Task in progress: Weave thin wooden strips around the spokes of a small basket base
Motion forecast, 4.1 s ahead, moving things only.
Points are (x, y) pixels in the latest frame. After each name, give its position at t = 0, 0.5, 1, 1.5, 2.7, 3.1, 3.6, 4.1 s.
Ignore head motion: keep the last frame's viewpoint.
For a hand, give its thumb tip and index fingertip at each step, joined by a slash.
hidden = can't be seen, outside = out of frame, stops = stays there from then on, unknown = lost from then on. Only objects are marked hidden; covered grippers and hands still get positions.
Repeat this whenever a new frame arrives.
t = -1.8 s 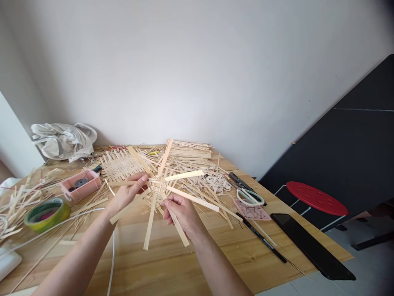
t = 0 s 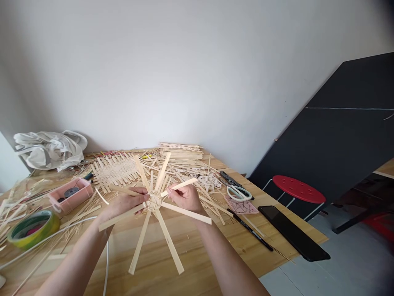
woven wooden basket base with spokes: (155, 201) (151, 196) (145, 189) (145, 186) (157, 174) (149, 180) (147, 185) (147, 185)
left hand: (149, 197)/(150, 202) (147, 192)/(146, 196) (141, 185)/(138, 194) (140, 184)/(140, 189) (145, 187)/(149, 188) (143, 186)/(140, 169) (142, 193)/(144, 174) (143, 192)/(144, 176)
right hand: (166, 190)/(168, 198) (161, 189)/(158, 188) (159, 197)/(159, 206) (154, 205)/(159, 214) (162, 194)/(167, 204) (156, 200)/(159, 210) (153, 207)/(157, 215) (153, 206)/(158, 215)

